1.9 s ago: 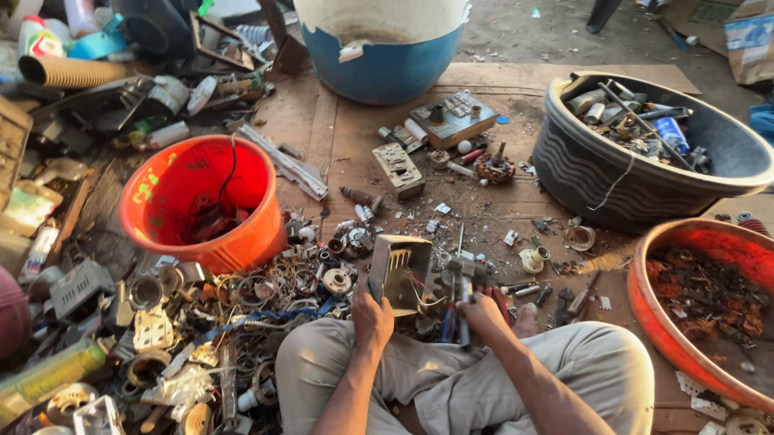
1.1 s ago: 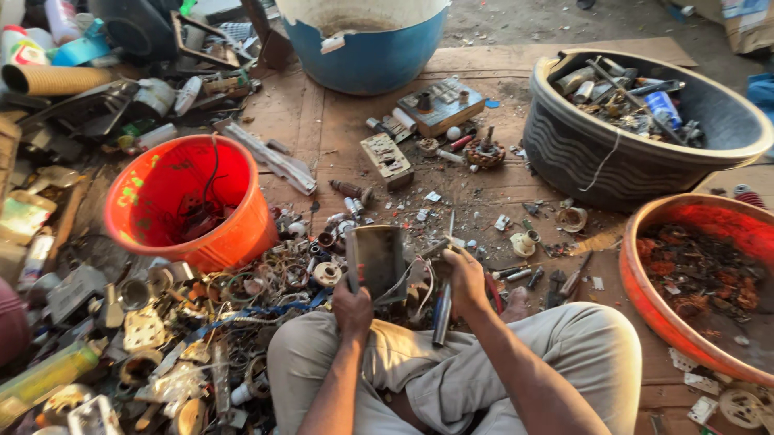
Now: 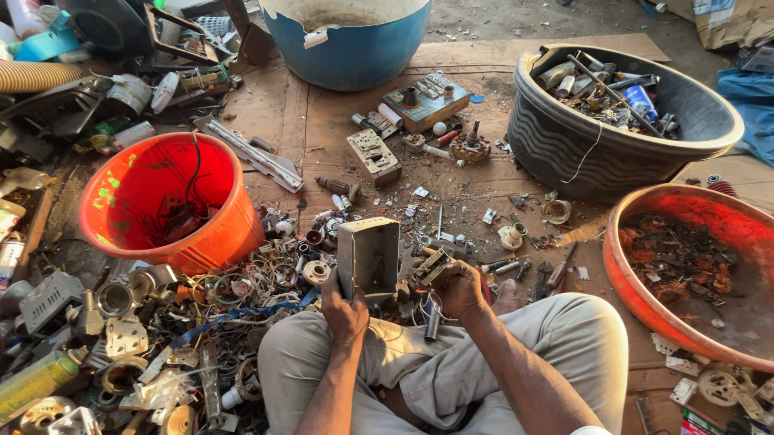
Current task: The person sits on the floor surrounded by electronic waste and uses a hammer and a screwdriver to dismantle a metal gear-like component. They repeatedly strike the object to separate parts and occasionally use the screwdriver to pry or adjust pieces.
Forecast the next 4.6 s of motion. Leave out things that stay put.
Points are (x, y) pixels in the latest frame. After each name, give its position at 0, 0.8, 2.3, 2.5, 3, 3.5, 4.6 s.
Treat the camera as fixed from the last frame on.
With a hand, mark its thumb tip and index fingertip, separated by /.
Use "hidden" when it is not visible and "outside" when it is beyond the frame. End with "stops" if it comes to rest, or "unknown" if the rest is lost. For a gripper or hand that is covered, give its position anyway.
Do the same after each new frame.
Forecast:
open metal box casing: (368, 257) (369, 258) (328, 248) (327, 248) (132, 288) hidden hidden
small transformer with wires: (433, 267) (427, 270) (426, 259) (429, 258) (432, 257) (429, 260) (411, 296)
left hand: (356, 285)/(340, 269) (359, 280)/(337, 268) (316, 272)/(320, 259) (315, 271)/(320, 260) (136, 312)/(152, 304) (162, 330)/(169, 320) (410, 307)/(409, 299)
right hand: (450, 266)/(423, 252) (427, 280)/(428, 260) (427, 270)/(430, 247) (431, 268)/(432, 245) (436, 266)/(436, 246) (431, 268)/(430, 249) (406, 275)/(419, 271)

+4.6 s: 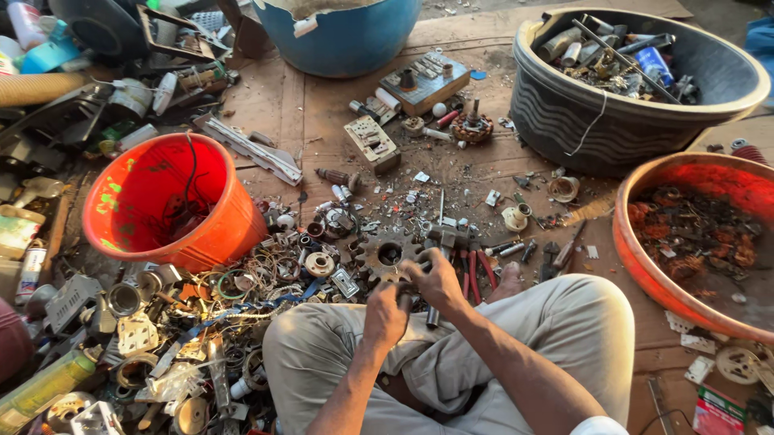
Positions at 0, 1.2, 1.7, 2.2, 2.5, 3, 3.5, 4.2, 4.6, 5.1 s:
small transformer with wires: (409, 284) (426, 279) (363, 297) (391, 285) (389, 287) (388, 283) (389, 283) (390, 282) (392, 277) (360, 271)
left hand: (409, 296)/(407, 287) (429, 309)/(422, 313) (343, 278)/(364, 273) (379, 287)/(391, 281) (387, 293)/(385, 276) (387, 293)/(385, 277) (387, 288)/(384, 271) (397, 291)/(382, 270) (392, 279)/(394, 262) (353, 252)/(361, 252)
right hand: (403, 263)/(417, 259) (425, 251)/(419, 248) (429, 238)/(428, 247) (402, 274)/(397, 267) (408, 267)/(397, 264) (408, 271)/(401, 256) (406, 272)/(399, 253) (404, 270)/(401, 260) (398, 274)/(394, 268) (453, 244)/(455, 243)

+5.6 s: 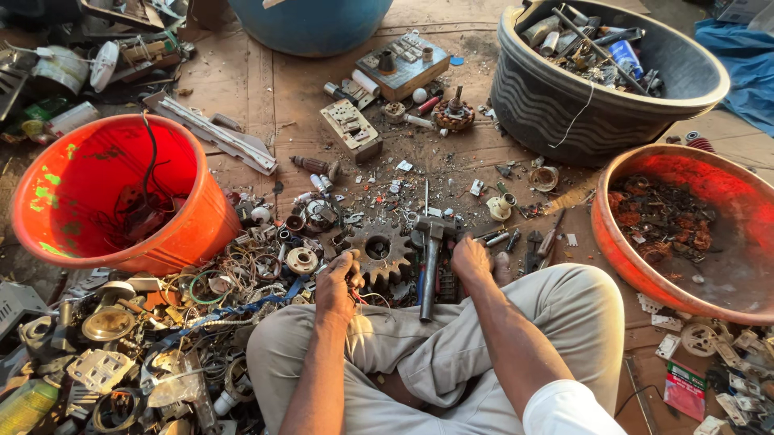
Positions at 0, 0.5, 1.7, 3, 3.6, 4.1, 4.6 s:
long screwdriver with red and blue handle: (423, 256) (423, 256) (438, 250) (434, 332) (452, 336) (457, 342) (465, 342)
left hand: (347, 254)/(356, 254) (342, 258)/(347, 257) (344, 257)/(357, 254) (347, 257)/(359, 253) (351, 260)/(364, 258) (358, 265)/(369, 265) (359, 268)/(370, 272)
right hand: (460, 251)/(467, 243) (429, 261)/(436, 273) (439, 262)/(436, 266) (474, 380)/(469, 367) (494, 383)/(487, 366) (502, 385)/(491, 369) (508, 383)/(497, 371)

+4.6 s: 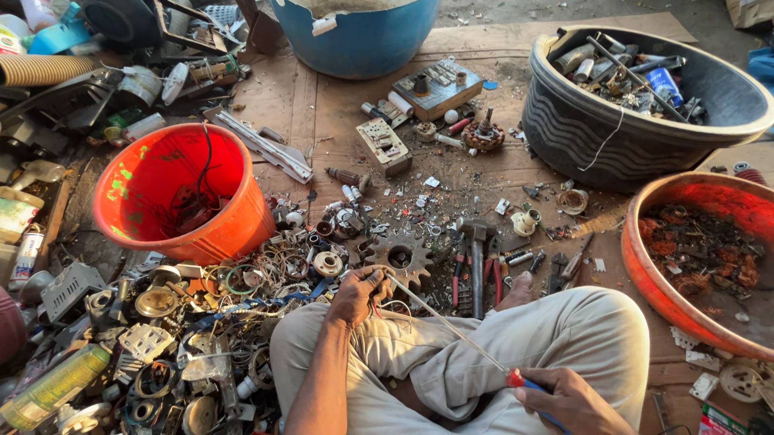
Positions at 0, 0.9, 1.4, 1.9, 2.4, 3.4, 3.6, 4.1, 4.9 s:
long screwdriver with red and blue handle: (480, 352) (480, 335) (483, 331) (490, 317) (465, 315) (458, 318) (461, 318) (478, 334) (479, 322)
right hand: (521, 397)/(512, 386) (524, 382)/(525, 348) (527, 380)/(537, 361) (529, 345)/(541, 323) (491, 343)/(496, 326) (470, 334)/(483, 328) (466, 332)/(480, 328) (521, 384)/(518, 361) (533, 352)/(534, 360)

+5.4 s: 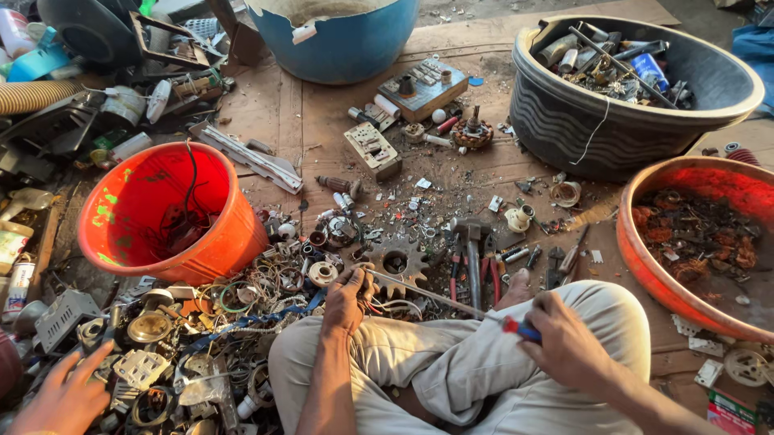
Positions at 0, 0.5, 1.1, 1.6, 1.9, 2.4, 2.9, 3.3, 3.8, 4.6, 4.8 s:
right hand: (520, 345)/(528, 320) (522, 329)/(529, 306) (517, 341)/(524, 327) (514, 349)/(526, 327) (514, 348)/(522, 333) (513, 348)/(524, 328) (522, 338)/(533, 324) (517, 340)/(524, 320) (517, 338)/(523, 322) (511, 348)/(517, 333) (511, 345)/(517, 333)

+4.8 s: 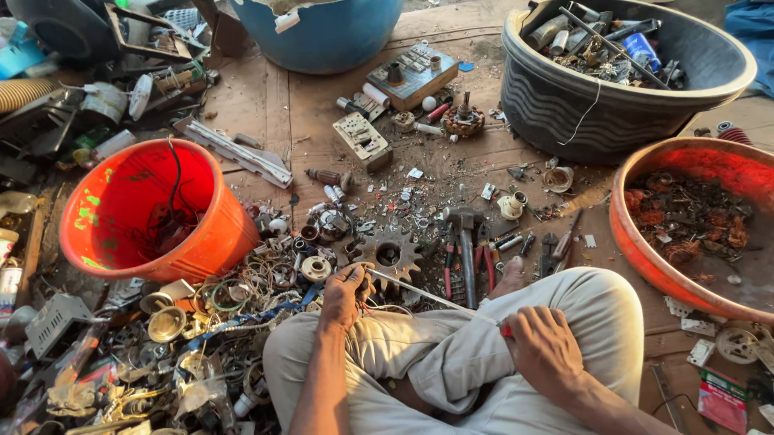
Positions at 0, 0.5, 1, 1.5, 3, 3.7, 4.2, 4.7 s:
long screwdriver with red and blue handle: (470, 314) (469, 323) (469, 326) (465, 322) (453, 312) (442, 360) (446, 358) (447, 352)
right hand: (506, 337)/(511, 325) (500, 351)/(508, 319) (502, 352)/(502, 324) (493, 357)/(496, 337) (462, 332)/(459, 316) (470, 397)/(457, 376) (476, 398)/(462, 377) (476, 393)/(465, 361)

